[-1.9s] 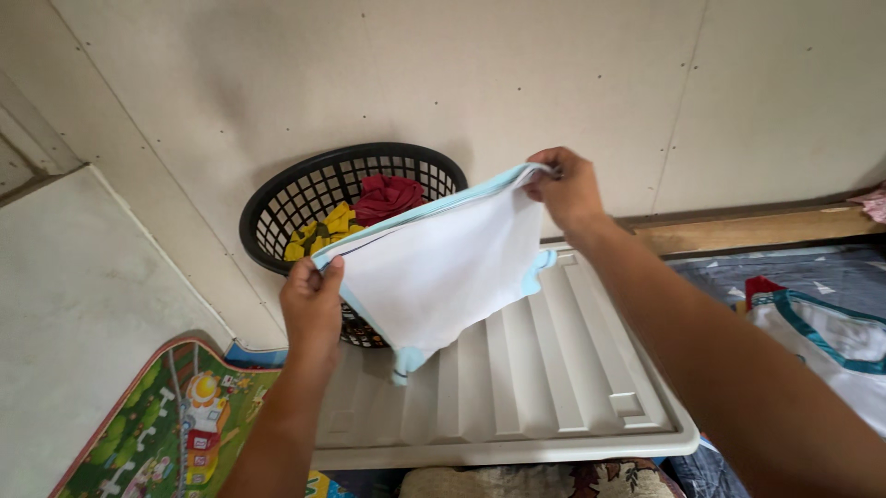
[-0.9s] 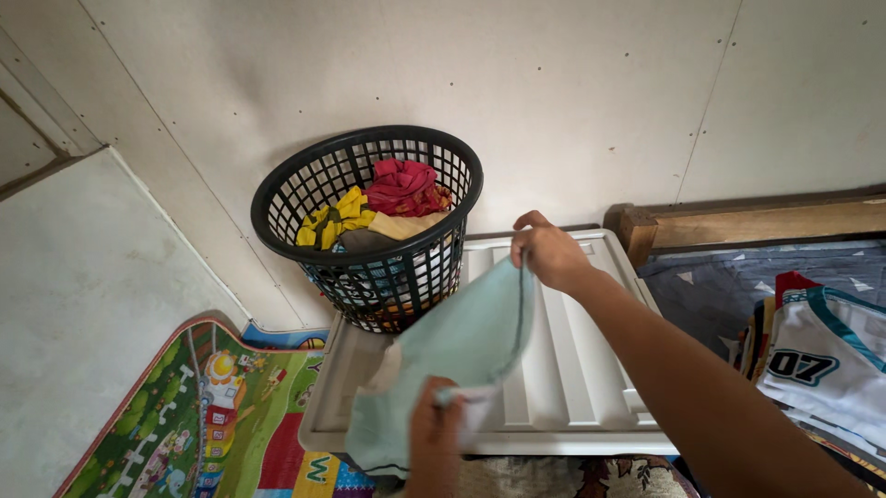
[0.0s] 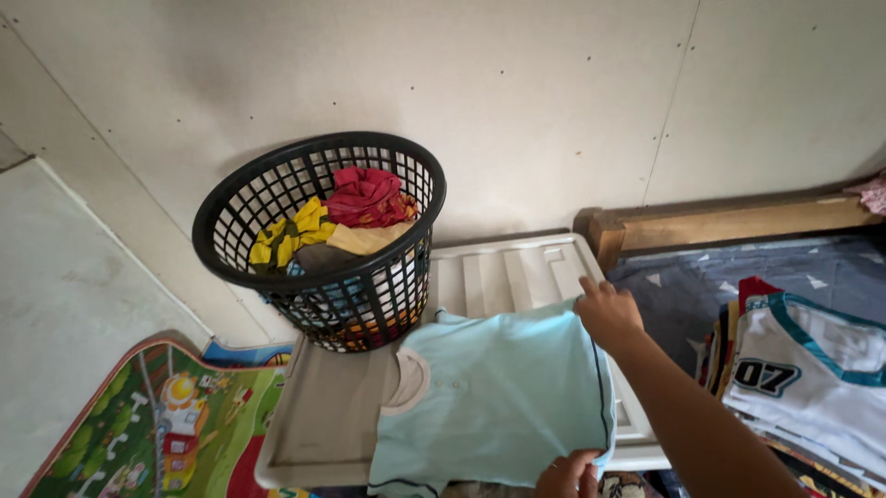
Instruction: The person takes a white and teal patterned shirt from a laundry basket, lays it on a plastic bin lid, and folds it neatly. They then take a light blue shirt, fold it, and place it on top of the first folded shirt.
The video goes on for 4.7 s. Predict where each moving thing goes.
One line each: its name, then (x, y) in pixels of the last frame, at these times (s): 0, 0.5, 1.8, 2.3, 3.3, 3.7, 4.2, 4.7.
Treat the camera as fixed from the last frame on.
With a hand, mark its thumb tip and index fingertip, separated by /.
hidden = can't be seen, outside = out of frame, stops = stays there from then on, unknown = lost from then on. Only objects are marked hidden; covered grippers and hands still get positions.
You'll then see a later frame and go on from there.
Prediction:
light blue and white shirt: (496, 398) (518, 396) (515, 397) (512, 387) (520, 385) (515, 399) (511, 394) (492, 337)
left hand: (594, 465)/(597, 449) (611, 470)/(619, 456) (474, 446)/(463, 416) (469, 395)/(465, 371) (420, 362)/(401, 369) (401, 358)/(394, 360) (375, 336)/(376, 329) (370, 330)/(373, 311)
right hand: (589, 315)/(582, 315) (608, 332)/(591, 311) (555, 428)/(565, 393) (570, 385)/(582, 353) (602, 368)/(620, 361) (606, 354)/(618, 344) (621, 320)/(611, 316) (629, 292)/(624, 276)

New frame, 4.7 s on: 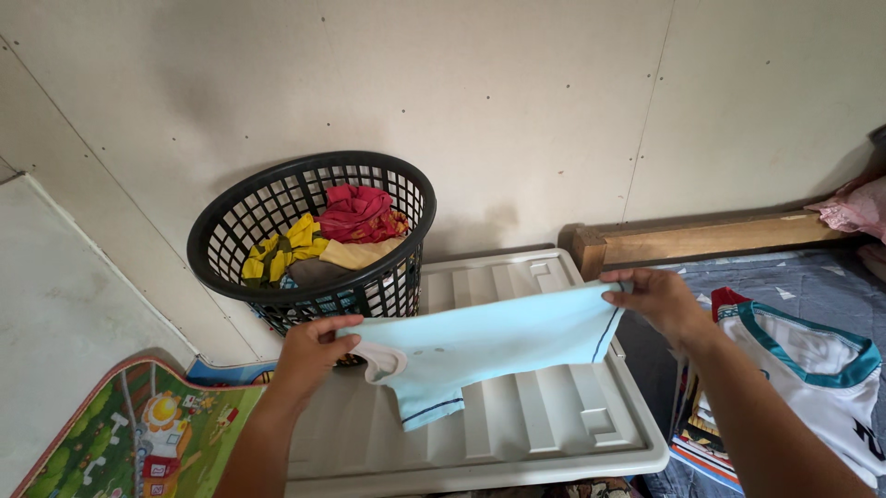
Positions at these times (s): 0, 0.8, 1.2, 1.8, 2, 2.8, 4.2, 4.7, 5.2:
light blue and white shirt: (478, 343) (511, 297) (502, 348) (501, 382) stops
left hand: (358, 340)/(361, 321) (417, 273)/(410, 269) (408, 376)/(413, 362) (383, 444)/(392, 436) (414, 428)/(425, 416) (476, 442)/(469, 406) (407, 386)/(400, 378) (410, 374)/(403, 376) (415, 378)/(400, 371)
right hand: (606, 297)/(600, 282) (634, 251)/(635, 246) (607, 357)/(602, 349) (620, 415)/(613, 418) (601, 373)/(585, 364) (587, 384)/(599, 373) (523, 375)/(518, 363) (452, 387)/(451, 375) (457, 387)/(460, 378)

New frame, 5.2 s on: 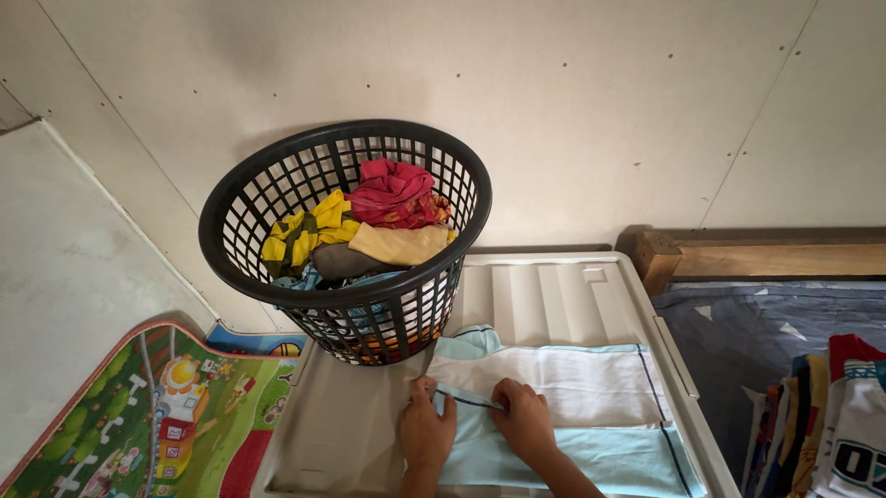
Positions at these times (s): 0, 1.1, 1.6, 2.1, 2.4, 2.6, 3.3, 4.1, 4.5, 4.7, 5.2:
light blue and white shirt: (548, 414) (541, 417) (539, 423) (539, 414) (540, 420) (540, 419) (549, 415) (556, 448) (547, 455) (550, 450) (539, 448)
left hand: (446, 394)/(430, 384) (507, 464)/(481, 412) (477, 429)/(465, 397) (472, 403)/(468, 372) (469, 404)/(467, 368) (461, 389)/(457, 369) (449, 356)/(454, 350) (444, 415)/(455, 397) (455, 444)/(444, 434) (447, 433)/(435, 433) (438, 398)/(444, 394)
right hand: (493, 412)/(498, 402) (597, 445)/(610, 403) (604, 436)/(621, 400) (597, 402)/(603, 370) (595, 401)/(607, 364) (601, 395)/(611, 368) (631, 360)/(626, 355) (677, 429)/(662, 421) (669, 442)/(671, 441) (681, 448)/(669, 447) (629, 417)/(612, 411)

